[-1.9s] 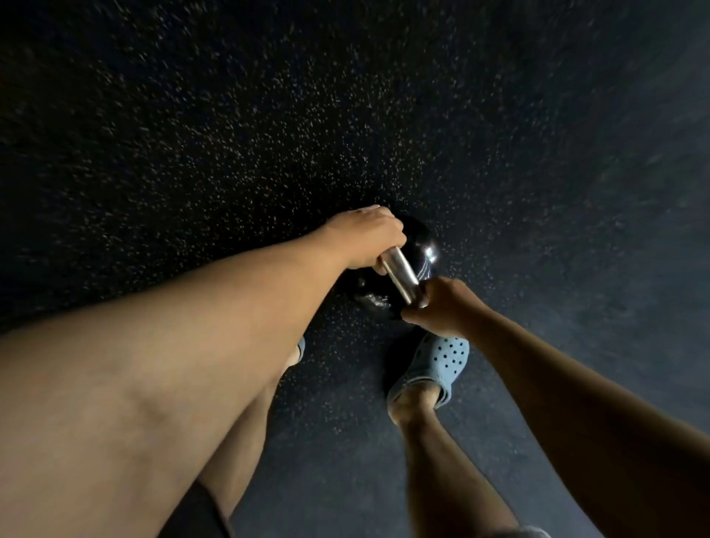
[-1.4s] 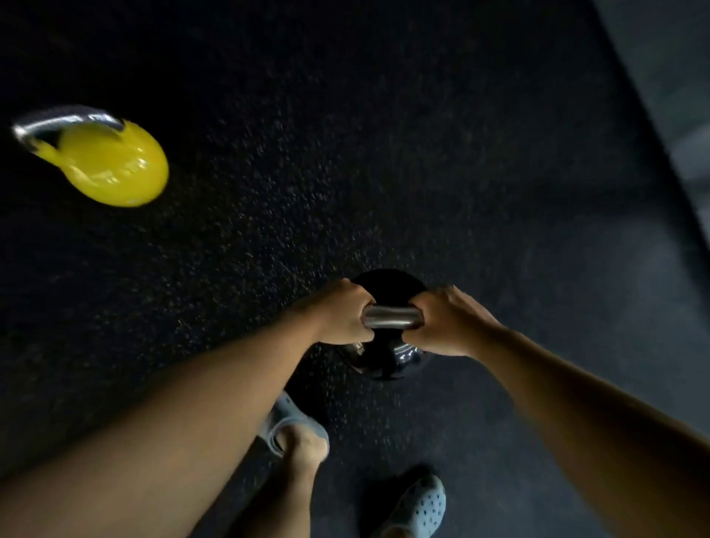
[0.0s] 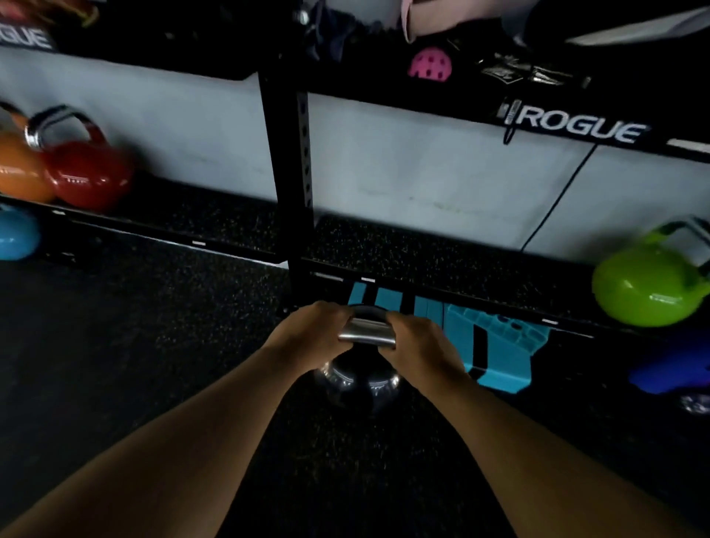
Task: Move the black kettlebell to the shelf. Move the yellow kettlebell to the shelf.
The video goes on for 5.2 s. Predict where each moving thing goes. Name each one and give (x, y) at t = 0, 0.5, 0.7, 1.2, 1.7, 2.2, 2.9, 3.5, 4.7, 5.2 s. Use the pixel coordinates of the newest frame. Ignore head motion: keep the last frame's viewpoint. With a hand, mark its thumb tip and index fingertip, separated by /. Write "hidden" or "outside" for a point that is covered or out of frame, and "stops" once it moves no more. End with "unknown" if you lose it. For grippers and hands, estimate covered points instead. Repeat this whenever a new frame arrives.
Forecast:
black kettlebell: (362, 364) (371, 246) (373, 229) (374, 230) (366, 222) (372, 215) stops
yellow kettlebell: outside outside outside outside outside outside outside outside (138, 308) (174, 203)
left hand: (349, 338)/(354, 326) (362, 217)/(367, 204) (364, 202)/(366, 194) (368, 188)/(368, 182) (338, 202)/(338, 182) (158, 353)/(172, 344) outside outside (98, 281)/(100, 278) (157, 177)/(165, 171)
right hand: (376, 344)/(377, 318) (382, 222)/(386, 205) (384, 208)/(387, 193) (388, 191)/(393, 182) (370, 195)/(366, 174) (220, 306)/(219, 312) outside outside (121, 276)/(139, 273) (174, 176)/(185, 172)

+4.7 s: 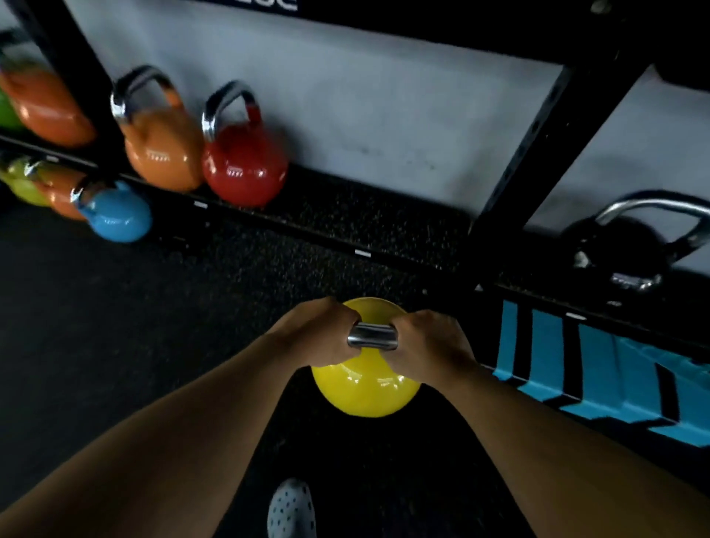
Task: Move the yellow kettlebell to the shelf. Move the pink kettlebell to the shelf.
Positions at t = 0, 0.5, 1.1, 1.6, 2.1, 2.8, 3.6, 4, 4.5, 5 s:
yellow kettlebell: (367, 361) (392, 232) (407, 214) (408, 211) stops
pink kettlebell: outside outside outside outside outside outside outside outside (119, 411) (261, 235)
left hand: (352, 339)/(346, 332) (385, 192)/(386, 182) (407, 162)/(406, 156) (404, 162)/(407, 141) (239, 221)/(245, 214) outside outside outside (18, 428)/(11, 436) (214, 188)/(205, 191)
right hand: (383, 336)/(394, 330) (409, 193)/(415, 185) (432, 168)/(434, 159) (433, 168)/(438, 154) (284, 183)/(284, 187) outside outside outside (54, 406)/(71, 399) (247, 189)/(256, 190)

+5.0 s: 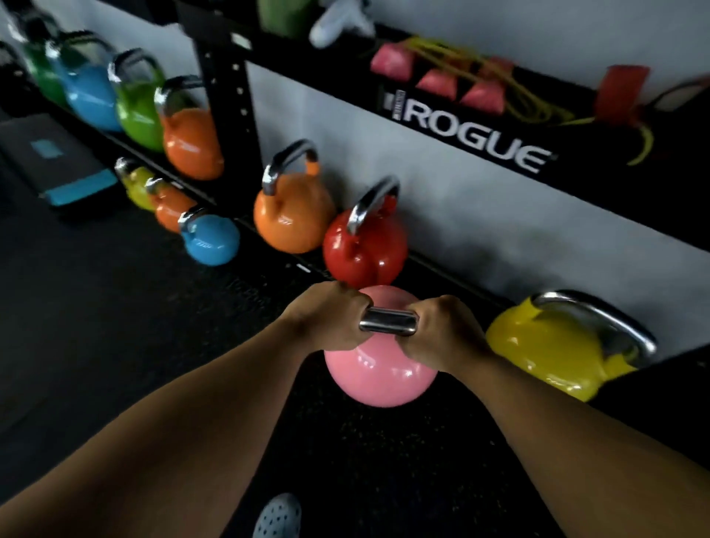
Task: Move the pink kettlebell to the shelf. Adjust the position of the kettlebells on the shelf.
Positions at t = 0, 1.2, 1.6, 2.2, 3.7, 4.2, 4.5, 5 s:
pink kettlebell: (380, 348) (450, 291) (446, 288) (428, 286) stops
right hand: (408, 331)/(414, 331) (494, 252)/(497, 247) (490, 256)/(504, 239) outside outside outside outside outside

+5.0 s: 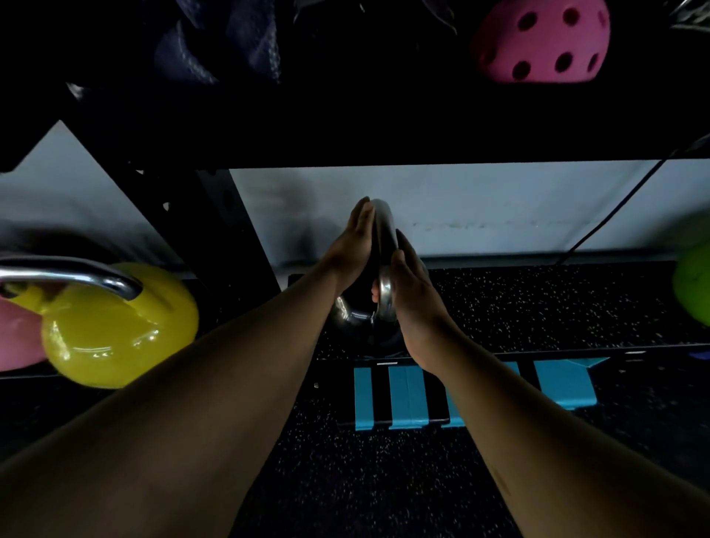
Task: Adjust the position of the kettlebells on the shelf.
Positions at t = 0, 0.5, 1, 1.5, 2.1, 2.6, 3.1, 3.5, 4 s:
yellow kettlebell: (118, 324) (118, 324) (118, 324) (118, 324) (108, 331) (100, 328) (86, 321) (85, 313) (66, 312)
left hand: (365, 207)/(364, 196) (367, 209)/(364, 198) (373, 231)/(368, 222) (184, 317)/(209, 302) (9, 265)/(29, 261) (26, 248)/(17, 224) (34, 229)/(61, 221) (53, 209)/(95, 209) (54, 210)/(99, 211)
right hand: (396, 253)/(392, 231) (400, 254)/(395, 231) (406, 255)/(405, 237) (235, 302)/(239, 300) (50, 275)/(90, 263) (36, 274)/(87, 274) (54, 277)/(52, 281) (39, 272)/(54, 253) (29, 272)/(52, 248)

